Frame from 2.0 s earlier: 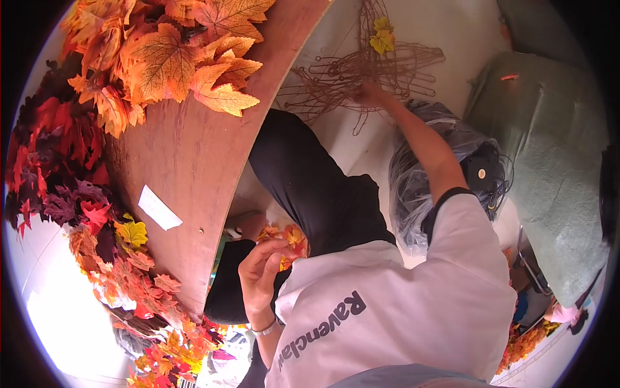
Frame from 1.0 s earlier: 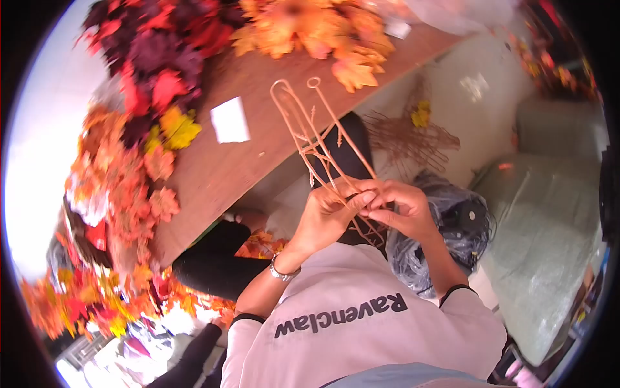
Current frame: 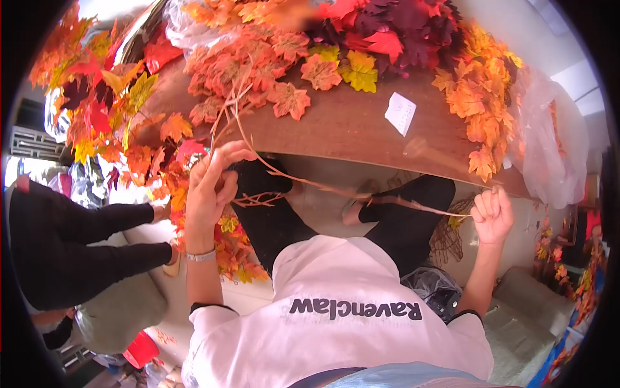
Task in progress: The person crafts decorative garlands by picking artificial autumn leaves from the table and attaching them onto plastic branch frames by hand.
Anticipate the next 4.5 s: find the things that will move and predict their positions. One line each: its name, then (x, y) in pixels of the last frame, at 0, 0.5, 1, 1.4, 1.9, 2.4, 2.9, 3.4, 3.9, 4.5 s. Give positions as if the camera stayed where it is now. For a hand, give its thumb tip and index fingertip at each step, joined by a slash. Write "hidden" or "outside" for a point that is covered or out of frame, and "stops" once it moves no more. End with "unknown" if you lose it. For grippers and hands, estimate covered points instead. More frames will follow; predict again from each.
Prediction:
brown plastic branch frame: (325, 188) (310, 228) (314, 216) (319, 189) (255, 227) (273, 180) (281, 176) (312, 207) (343, 207) (317, 216)
left hand: (214, 149)/(232, 164) (151, 178)/(153, 199) (168, 167)/(180, 168) (179, 168)/(193, 175) (163, 145)/(179, 155) (233, 146)/(251, 155) (208, 185)/(222, 193) (185, 188)/(198, 194) (135, 202)/(145, 200) (310, 195)/(309, 191)
right hand: (507, 192)/(504, 208) (573, 249)/(566, 262) (567, 269)/(563, 273) (566, 247)/(560, 261) (368, 190)/(377, 207) (286, 186)/(281, 193) (349, 172)/(359, 190) (364, 191)/(360, 192) (425, 206)/(418, 212) (347, 238)/(338, 232)

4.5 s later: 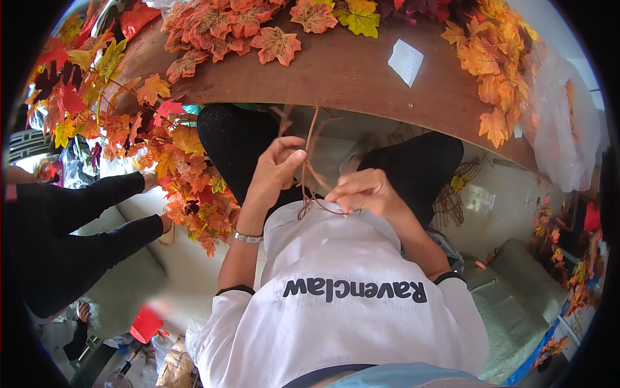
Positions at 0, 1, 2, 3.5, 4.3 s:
brown plastic branch frame: (308, 175) (287, 149) (293, 182) (264, 126) (311, 129)
left hand: (300, 150)/(299, 145) (295, 160)/(306, 147) (210, 142)/(231, 125) (150, 201)/(163, 191) (249, 198)/(261, 204)
right hand: (343, 201)/(332, 195) (313, 168)/(313, 172) (373, 162)/(357, 153) (537, 148)/(532, 151) unknown

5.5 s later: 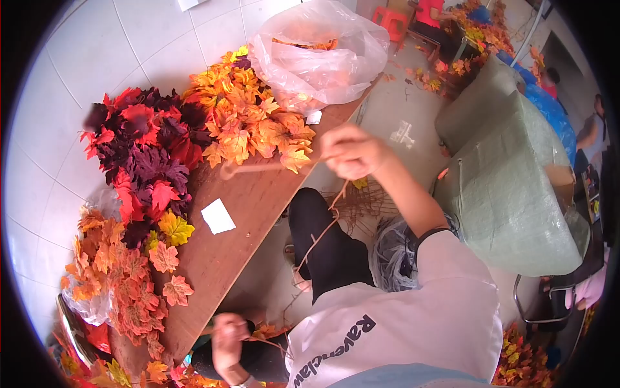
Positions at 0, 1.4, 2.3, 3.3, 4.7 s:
brown plastic branch frame: (325, 228) (226, 293) (235, 337) (242, 315) (225, 317)
orange maple leaf with brown veins: (177, 290) (177, 290) (177, 290) (131, 271) (198, 300)
orange maple leaf with brown veins: (164, 257) (164, 257) (164, 257) (138, 266) (209, 291)
left hand: (239, 325)/(246, 323) outside (249, 356)/(250, 346) (256, 328)/(257, 321) (220, 313)/(222, 313)
right hand: (335, 155)/(331, 169) (226, 278)/(234, 285) (184, 311)/(185, 310) (128, 255)/(128, 254) (215, 297)/(217, 303)

